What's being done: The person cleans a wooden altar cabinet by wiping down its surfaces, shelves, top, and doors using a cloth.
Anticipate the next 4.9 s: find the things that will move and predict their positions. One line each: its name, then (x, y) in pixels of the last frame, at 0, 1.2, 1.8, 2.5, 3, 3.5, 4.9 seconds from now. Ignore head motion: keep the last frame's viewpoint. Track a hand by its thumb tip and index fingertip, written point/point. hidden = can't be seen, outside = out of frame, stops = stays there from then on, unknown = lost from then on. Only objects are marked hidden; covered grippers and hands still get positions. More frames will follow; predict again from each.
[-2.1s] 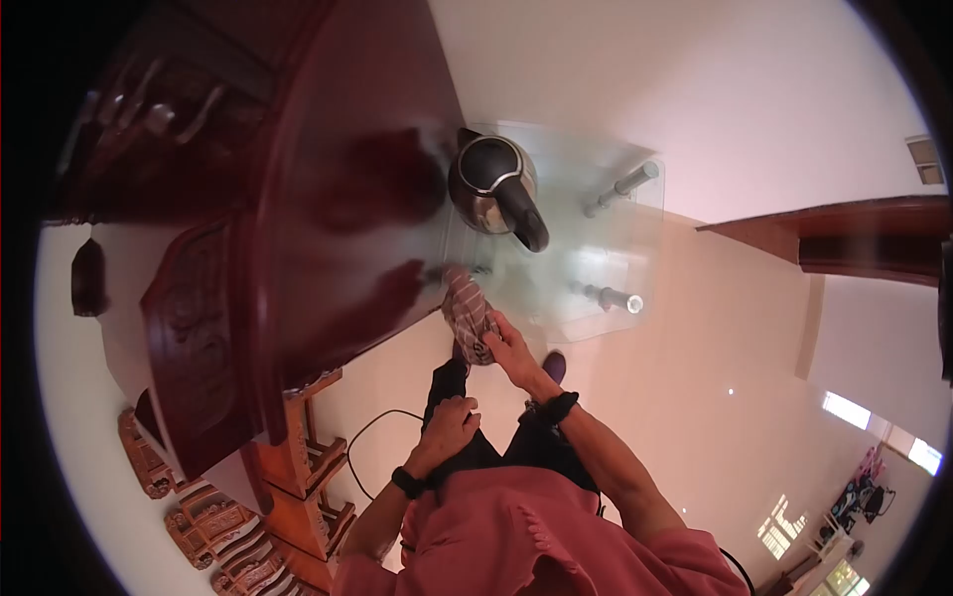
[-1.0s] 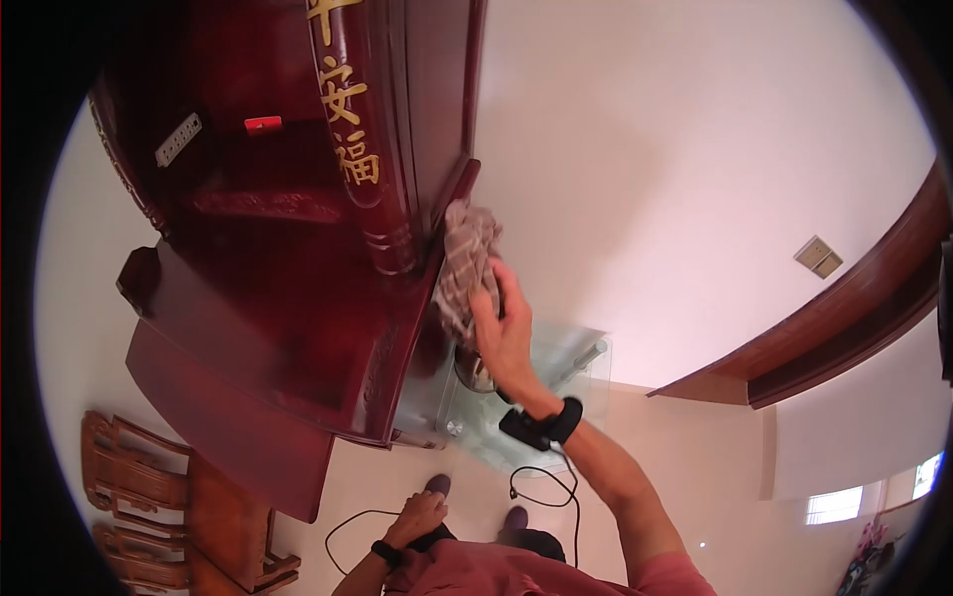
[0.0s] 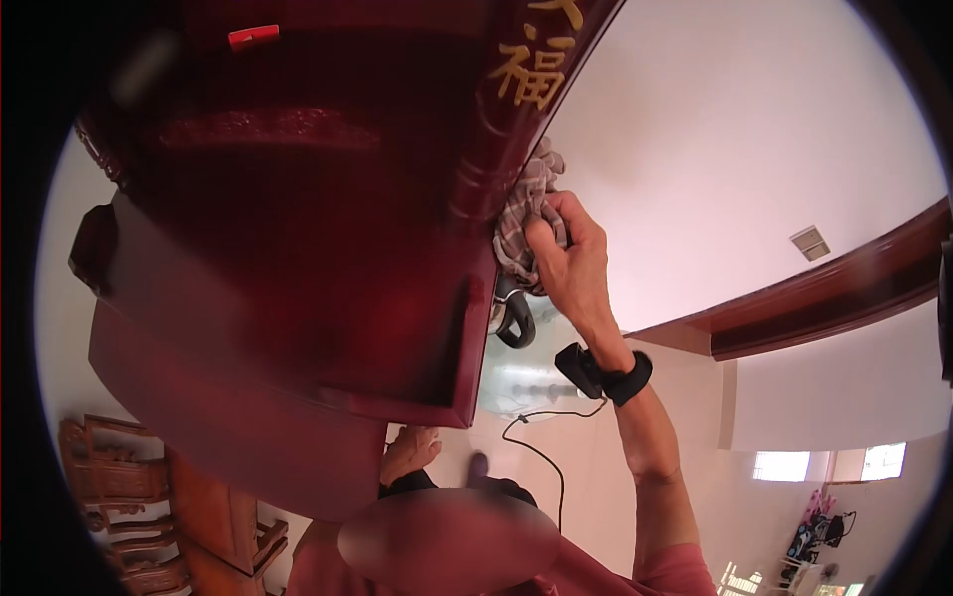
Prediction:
gray-brown striped cloth: (524, 216) (442, 433) (383, 441) (245, 441) (425, 444) (454, 420) (171, 439)
left hand: (438, 441)/(432, 438) (422, 495)/(416, 484) (369, 482)/(375, 472) (370, 504)/(375, 495) (372, 519)/(369, 508) (355, 509)/(353, 499) (164, 452)/(167, 417)
right hand: (537, 224)/(536, 218) (445, 462)/(446, 450) (388, 477)/(378, 449) (242, 504)/(222, 490) (459, 465)/(465, 444) (436, 441)/(472, 403) (209, 548)/(195, 475)

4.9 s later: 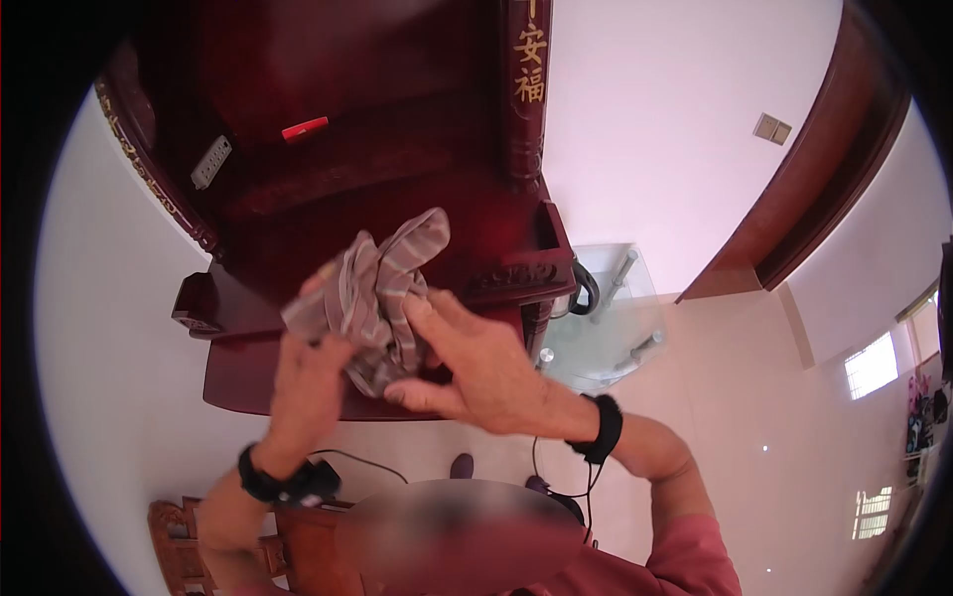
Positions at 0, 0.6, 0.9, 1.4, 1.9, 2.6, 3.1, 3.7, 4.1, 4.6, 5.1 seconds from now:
gray-brown striped cloth: (372, 302) (426, 220) (452, 201) (472, 201) (467, 230) (274, 234) (258, 237) (424, 285) (319, 321) (199, 361) (188, 358)
left hand: (345, 351)/(357, 311) (417, 196)/(430, 173) (462, 134)/(467, 113) (475, 166)/(478, 143) (438, 244)/(470, 219) (251, 244)/(266, 219) (249, 249)/(250, 235) (417, 331)/(436, 285) (297, 346)/(307, 309) (187, 380)/(183, 353) (174, 361)/(171, 342)
right hand: (395, 397)/(402, 303) (522, 217)/(524, 223) (526, 222)/(525, 224) (529, 220)/(523, 225) (532, 213)/(523, 223) (528, 212)/(525, 228) (532, 213)/(528, 228) (530, 218)/(525, 228) (531, 219)/(527, 230) (543, 215)/(537, 228) (550, 209)/(543, 220)

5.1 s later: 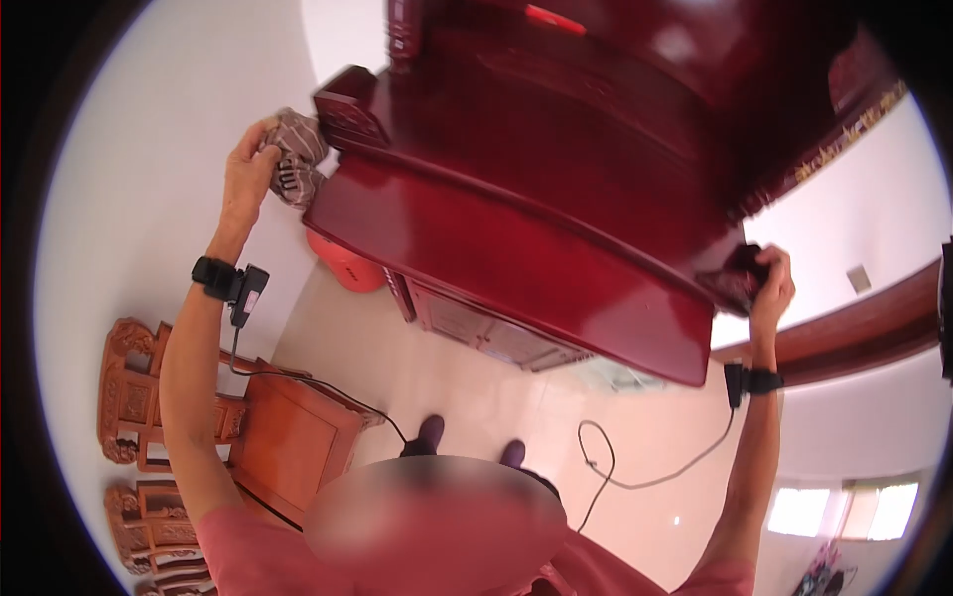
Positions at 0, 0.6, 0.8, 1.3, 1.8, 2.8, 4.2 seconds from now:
gray-brown striped cloth: (296, 155) (561, 233) (631, 311) (556, 425) (583, 438) (611, 450) (447, 391)
left hand: (277, 149)/(281, 125) (571, 294)/(616, 271) (666, 385)/(693, 367) (536, 440)/(558, 423) (388, 246)/(384, 233) (605, 436)/(607, 426) (453, 406)/(422, 379)
right hand: (779, 260)/(763, 259) (779, 262)/(761, 261) (778, 262)/(762, 258) (779, 260)/(761, 256) (784, 263)/(766, 258) (779, 266)/(757, 257) (458, 380)/(450, 369)

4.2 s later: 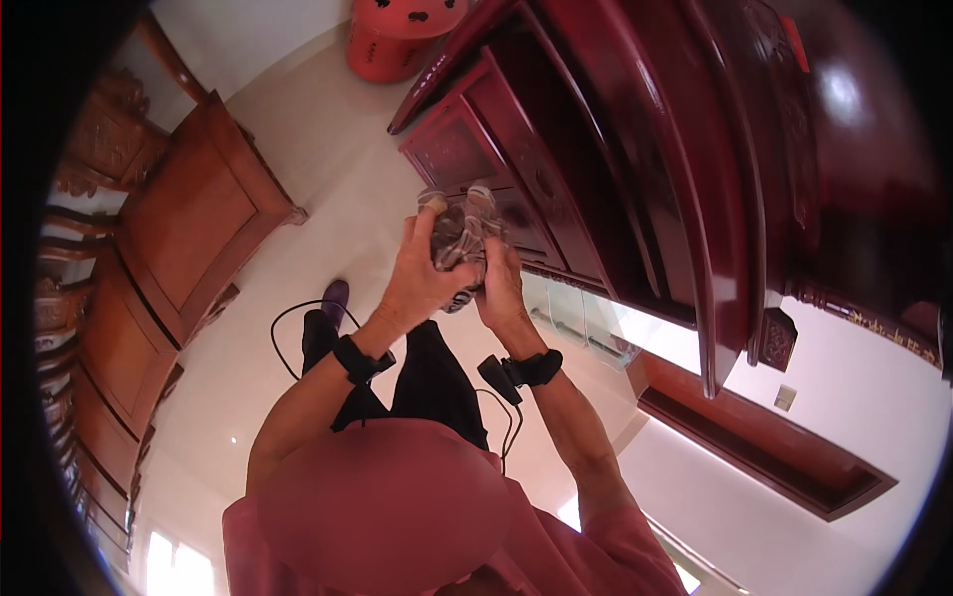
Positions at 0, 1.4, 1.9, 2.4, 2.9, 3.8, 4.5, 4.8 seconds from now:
gray-brown striped cloth: (463, 238) (639, 250) (645, 261) (650, 270) (476, 90) (461, 284) (424, 106) (484, 200)
left hand: (468, 263)/(446, 207) (636, 283)/(642, 246) (574, 8)/outside (640, 307)/(662, 295) (467, 100)/(458, 83) (457, 285)/(450, 273) (341, 359)/(330, 348) (360, 366)/(348, 357)
right hand: (483, 233)/(473, 213) (512, 342)/(508, 342) (514, 345)/(508, 346) (523, 351)/(517, 350) (514, 348)/(505, 350) (492, 300)/(495, 284) (442, 125)/(427, 109) (491, 233)/(490, 226)

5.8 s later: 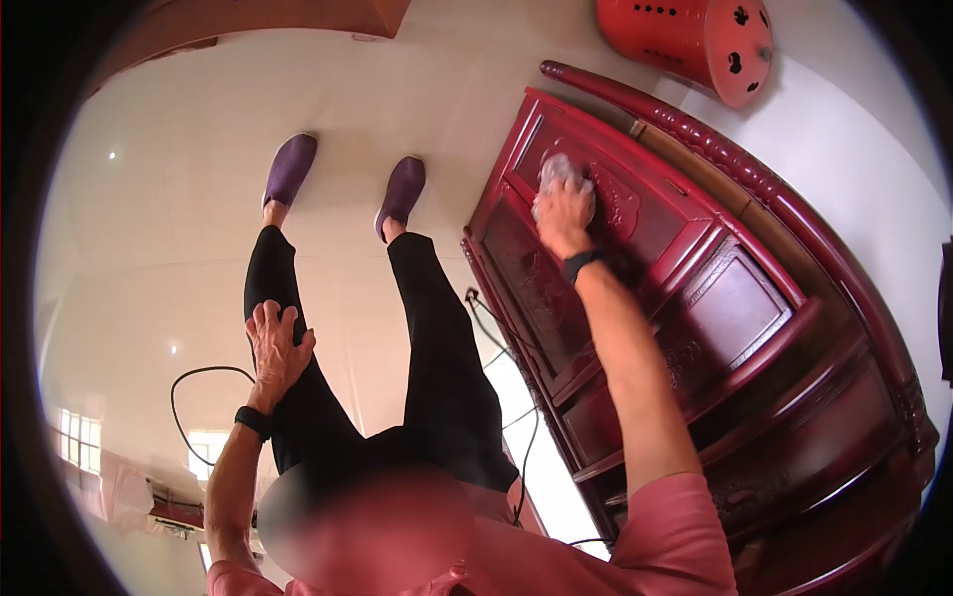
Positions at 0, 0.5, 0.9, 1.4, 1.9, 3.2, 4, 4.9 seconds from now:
gray-brown striped cloth: (560, 180) (540, 261) (603, 212) (494, 272) (488, 191) (680, 192) (776, 171) (678, 100)
left hand: (305, 336)/(293, 316) (301, 332)/(292, 312) (298, 331)/(290, 313) (295, 335)/(289, 312) (301, 331)/(292, 305) (280, 329)/(270, 312) (279, 310)/(266, 295) (288, 306)/(278, 284)
right hand: (542, 205)/(547, 189) (532, 288)/(532, 282) (579, 255)/(582, 244) (478, 301)/(483, 294) (481, 208)/(484, 208) (688, 228)/(693, 207) (767, 217)/(771, 183) (638, 105)/(633, 92)

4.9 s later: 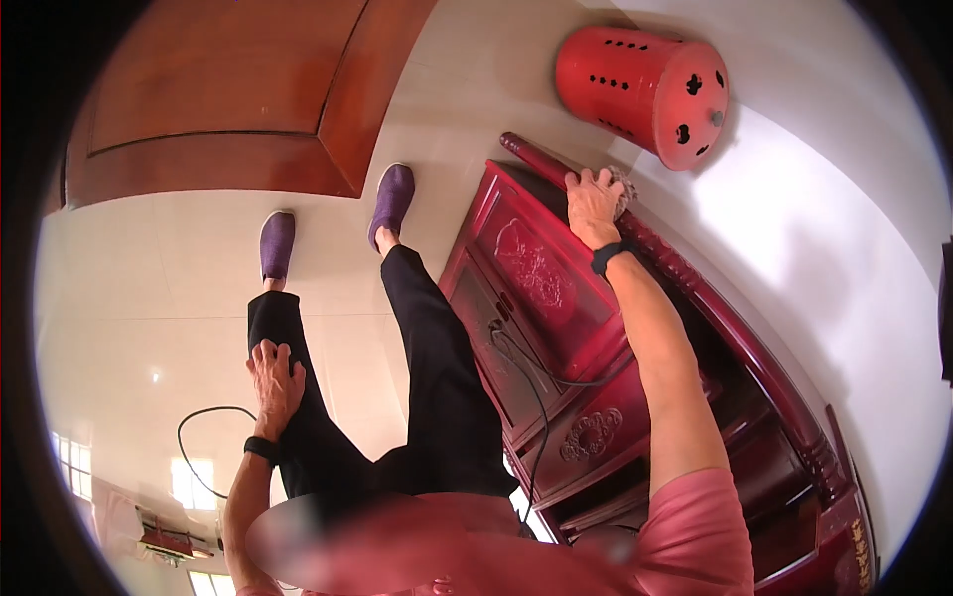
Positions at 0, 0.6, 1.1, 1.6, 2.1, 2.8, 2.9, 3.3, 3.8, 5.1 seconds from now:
gray-brown striped cloth: (615, 189) (532, 138) (527, 132) (589, 184) (696, 283) (644, 347) (596, 369) (597, 419) (763, 383) (877, 546)
left hand: (294, 369)/(286, 353) (307, 342)/(302, 317) (319, 332)/(315, 308) (294, 369)/(288, 357) (238, 364)/(234, 349) (544, 457)/(551, 400) (605, 458)/(582, 392) (620, 386)/(614, 385) (783, 375)/(782, 350) unknown
right hand: (577, 198)/(574, 184) (501, 156)/(502, 142) (507, 151)/(510, 137) (579, 196)/(582, 184) (695, 295)/(698, 278) (654, 367)/(671, 337) (610, 390)/(619, 357) (593, 456)/(600, 429) (462, 474)/(446, 468) (406, 439)/(397, 430)

